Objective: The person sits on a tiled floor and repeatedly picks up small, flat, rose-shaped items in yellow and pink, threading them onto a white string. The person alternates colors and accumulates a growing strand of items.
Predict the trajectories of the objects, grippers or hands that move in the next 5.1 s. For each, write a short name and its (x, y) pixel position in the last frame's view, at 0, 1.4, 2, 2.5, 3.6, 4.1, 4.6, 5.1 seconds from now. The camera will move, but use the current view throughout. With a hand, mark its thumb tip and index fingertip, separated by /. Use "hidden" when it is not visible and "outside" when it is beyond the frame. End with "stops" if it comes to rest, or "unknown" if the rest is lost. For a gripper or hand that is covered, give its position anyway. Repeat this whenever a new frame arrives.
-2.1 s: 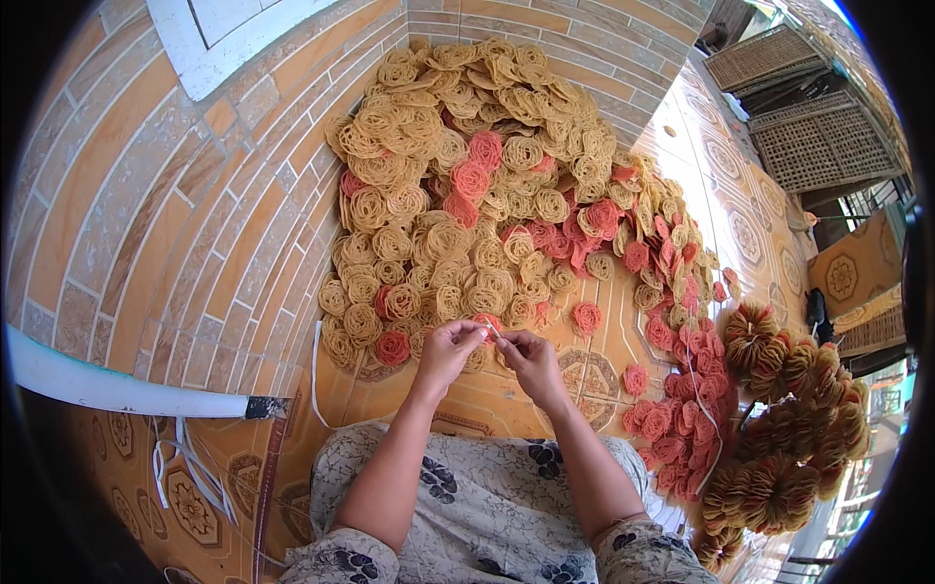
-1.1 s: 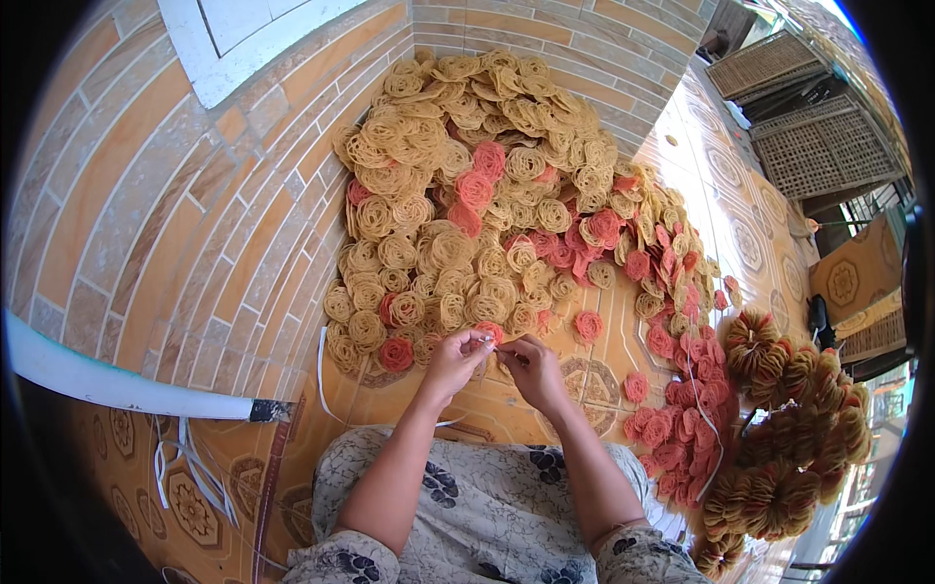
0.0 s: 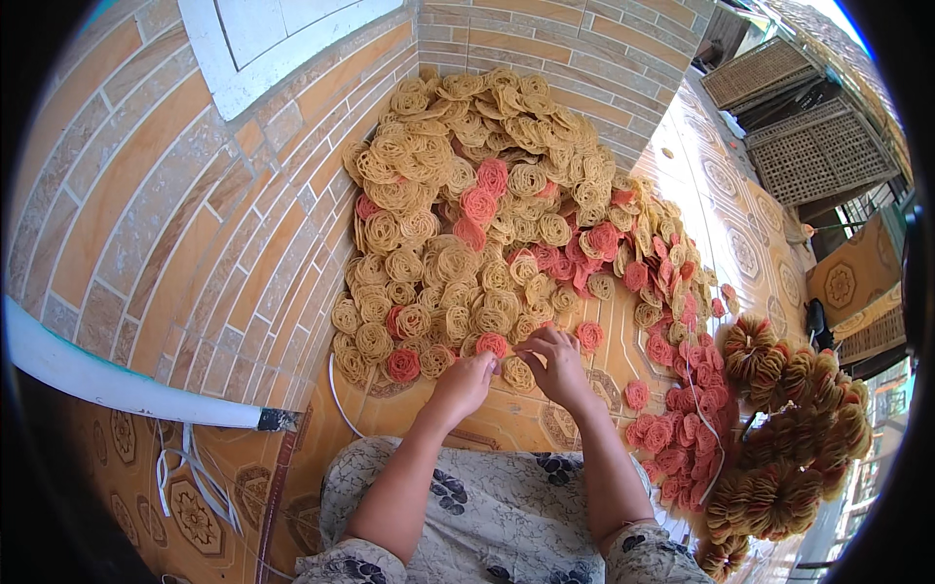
thin wooden threading needle: (505, 356) (481, 332) (303, 297) (287, 284) (556, 347) (544, 343) (540, 341) (537, 336)
white string: (343, 415) (335, 416) (313, 420) (315, 416) (343, 412) stops
bunch of yellow rosette crackers: hidden hidden hidden (504, 314) (594, 306) (572, 305) stops
left hand: (491, 360)/(489, 363) (462, 345)/(467, 345) (299, 327)/(305, 312) (304, 317)/(312, 305) (530, 374)/(532, 373) (523, 371)/(526, 371) (523, 369)/(526, 366) (519, 363)/(522, 360)
right hand: (522, 349)/(522, 343) (725, 303)/(720, 312) (337, 387)/(315, 357) (466, 355)/(457, 336) (609, 308)/(593, 304) (591, 310)/(575, 303) (586, 314)/(570, 307) (578, 312)/(563, 311)

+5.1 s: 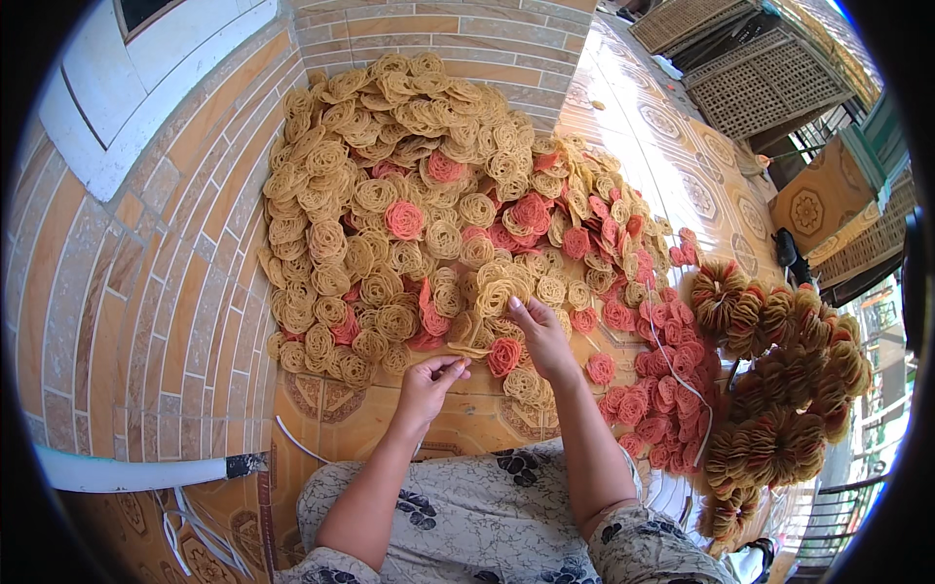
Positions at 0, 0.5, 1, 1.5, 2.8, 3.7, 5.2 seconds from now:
thin wooden threading needle: (476, 330) (473, 327) (478, 330) (481, 333) (470, 316) (462, 317) (429, 329)
white string: (298, 445) (295, 449) (293, 453) (294, 464) (291, 460) (291, 460) (295, 452)
bunch of yellow rosette crackers: (498, 293) (493, 298) (482, 314) (480, 333) (462, 342) (456, 339) (426, 321)
left hand: (462, 363)/(465, 358) (459, 361)/(463, 359) (463, 364)/(465, 360) (460, 372)/(470, 371) (452, 358)/(457, 356) (445, 357)/(454, 355) (418, 343)/(422, 341)
right hand: (513, 298)/(498, 299) (505, 301)/(497, 308) (509, 301)/(489, 302) (504, 307)/(490, 305) (502, 297)/(499, 304) (487, 306)/(487, 308) (464, 333)/(463, 322)

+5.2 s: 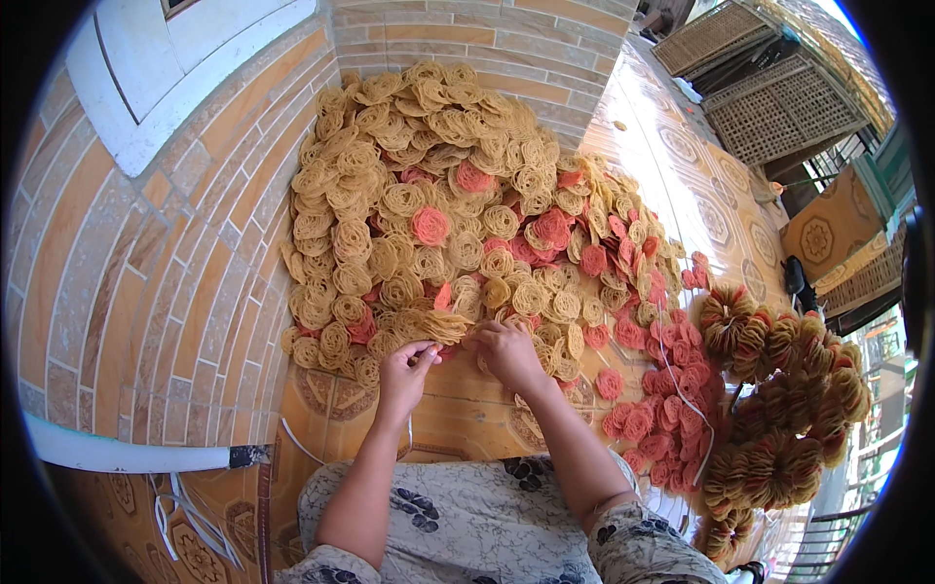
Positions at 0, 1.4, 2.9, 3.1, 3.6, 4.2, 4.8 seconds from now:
thin wooden threading needle: (446, 334) (485, 346) (469, 345) (481, 340) (458, 328) (487, 354) (489, 344)
white string: (301, 447) (299, 447) (301, 438) (308, 438) (320, 440) stops
bunch of yellow rosette crackers: (443, 327) (483, 348) (452, 407) (459, 399) (454, 401) stops
pink rosette cracker: hidden hidden hidden hidden (511, 368) (502, 320) (474, 363)
pink rosette cracker: hidden hidden hidden hidden hidden (528, 373) (547, 304)
left hand: (434, 348)/(437, 346) (462, 371)/(462, 371) (472, 366)/(470, 358) (480, 378)/(477, 367) (456, 357)/(467, 363) (475, 379)/(476, 378) (474, 373)/(472, 372)
right hand: (480, 341)/(479, 330) (515, 323)/(529, 311) (480, 340)/(496, 330) (505, 314)/(526, 313) (514, 366)/(515, 338) (509, 320)/(513, 318) (544, 300)/(559, 291)

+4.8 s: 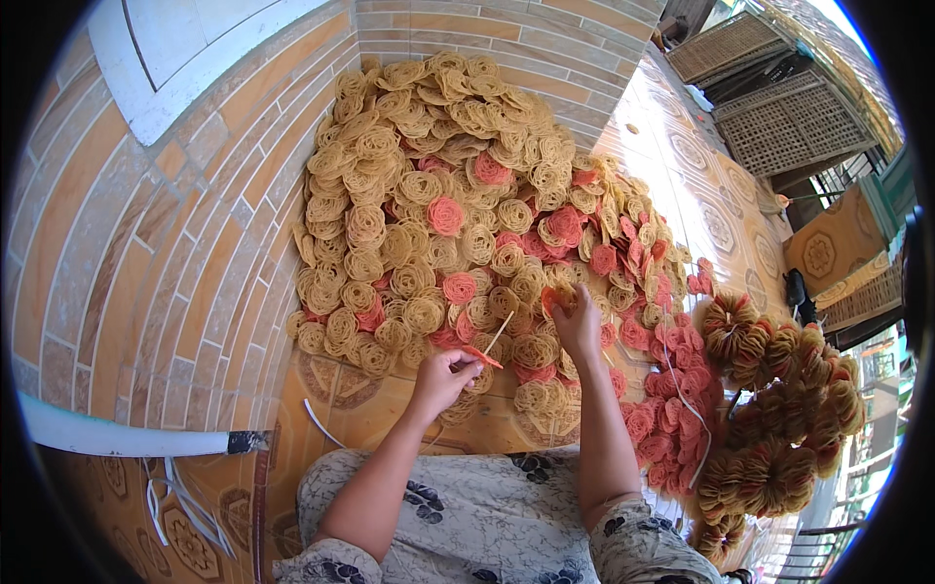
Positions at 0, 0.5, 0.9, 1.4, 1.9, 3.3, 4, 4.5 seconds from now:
thin wooden threading needle: (497, 337) (493, 341) (491, 336) (491, 326) (486, 325) (471, 342) (483, 319) (481, 331)
pink rosette cracker: (481, 356) (482, 357) (478, 353) (478, 353) (472, 351) (454, 345) (465, 345) (471, 349)
pink rosette cracker: (555, 301) (509, 309) (470, 341) (474, 347) (470, 345) (458, 341) (468, 341) (474, 344)
small bunch of yellow rosette crackers: (565, 295) (537, 300) (526, 295) (474, 337) (474, 339) (470, 339) (475, 332) (478, 331)
left hand: (481, 366)/(479, 365) (481, 367)/(481, 366) (477, 364)/(475, 363) (474, 358)/(472, 358) (469, 359)/(469, 360) (466, 356)/(462, 357) (469, 354)/(468, 355) (473, 360)/(474, 360)
right hand: (554, 296)/(569, 288) (521, 313)/(527, 296) (544, 291)/(522, 297) (517, 303)/(519, 288) (512, 314)/(518, 311) (497, 325)/(501, 318) (511, 311)/(516, 313) (514, 319)/(512, 321)

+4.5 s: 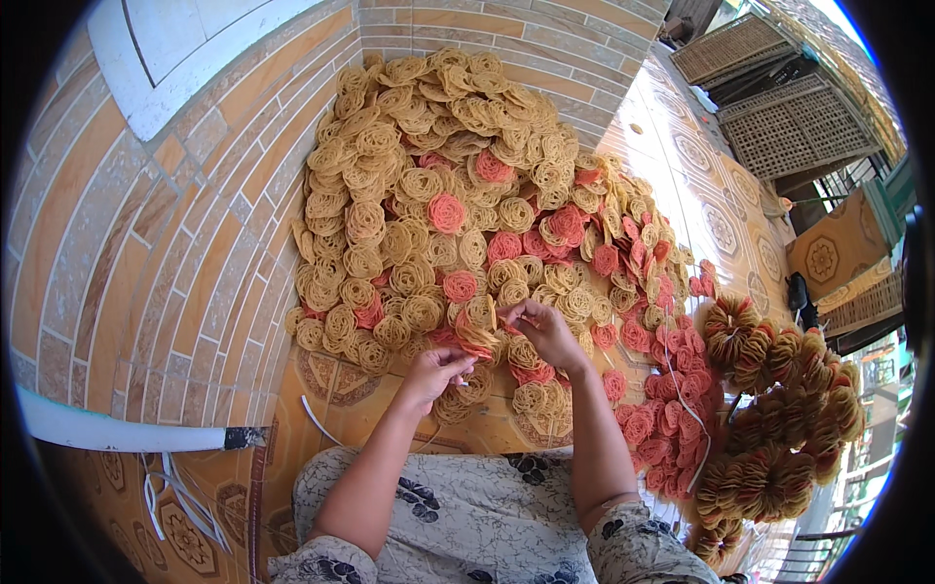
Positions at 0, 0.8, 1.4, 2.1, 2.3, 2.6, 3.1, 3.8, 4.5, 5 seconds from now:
pink rosette cracker: (470, 347) (470, 348) (458, 341) (466, 346) (466, 344) (465, 344) (467, 344) (488, 396) hidden hidden
small bunch of yellow rosette crackers: (478, 330) (479, 330) (468, 322) (480, 329) (481, 328) (480, 328) (482, 326) (480, 378) (464, 367) (467, 379)
right hand: (514, 318)/(512, 320) (519, 302)/(522, 298) (502, 312)/(505, 306) (517, 302)/(519, 297) (511, 308)/(512, 299) (514, 304)/(515, 297) (507, 311)/(506, 303) (488, 330)/(510, 328) (502, 316)/(527, 329) (504, 311)/(532, 322)

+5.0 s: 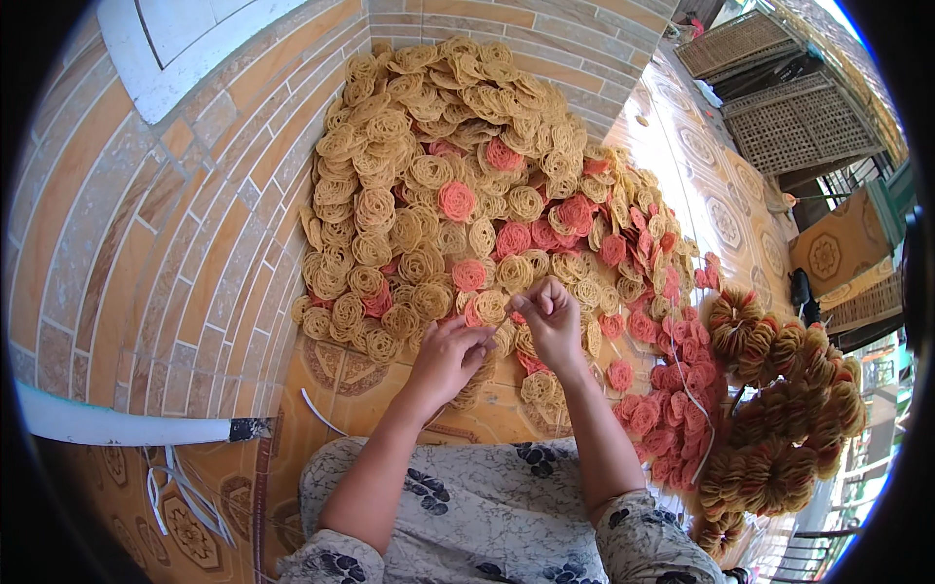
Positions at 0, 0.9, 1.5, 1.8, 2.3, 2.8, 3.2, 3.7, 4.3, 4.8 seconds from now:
thin wooden threading needle: (498, 326) (461, 311) (470, 314) (529, 337) (485, 315) (534, 347) stops
bunch of yellow rosette crackers: (467, 388) (458, 392) (462, 394) (463, 401) (463, 395) (462, 426) stops
pink rosette cracker: hidden (463, 362) hidden hidden hidden (471, 412) stops
small bunch of yellow rosette crackers: (476, 368) (465, 347) (471, 367) hidden hidden hidden hidden hidden hidden hidden
pink rosette cracker: hidden (544, 353) (559, 327) (558, 319) (491, 326) (518, 362) (513, 359) stops
pink rosette cracker: hidden hidden hidden hidden hidden (556, 326) (554, 340) (568, 345) (542, 326) (520, 352)
yellow rosette cracker: hidden hidden hidden hidden hidden (583, 314) (575, 316) (566, 326) (571, 325) (555, 321)
left hand: (484, 345)/(490, 334) (461, 317)/(457, 318) (479, 331)/(477, 326) (506, 357)/(509, 356) (487, 331)/(487, 329) (511, 368)/(514, 370) stops
right hand: (515, 299)/(542, 311) (570, 322)/(574, 310) (561, 331)/(556, 328) (559, 328)/(550, 321) (541, 360)/(549, 334) (576, 321)/(576, 314) (575, 323)/(575, 322) (573, 344)/(565, 331) (566, 334)/(566, 326) (558, 330)/(561, 309)

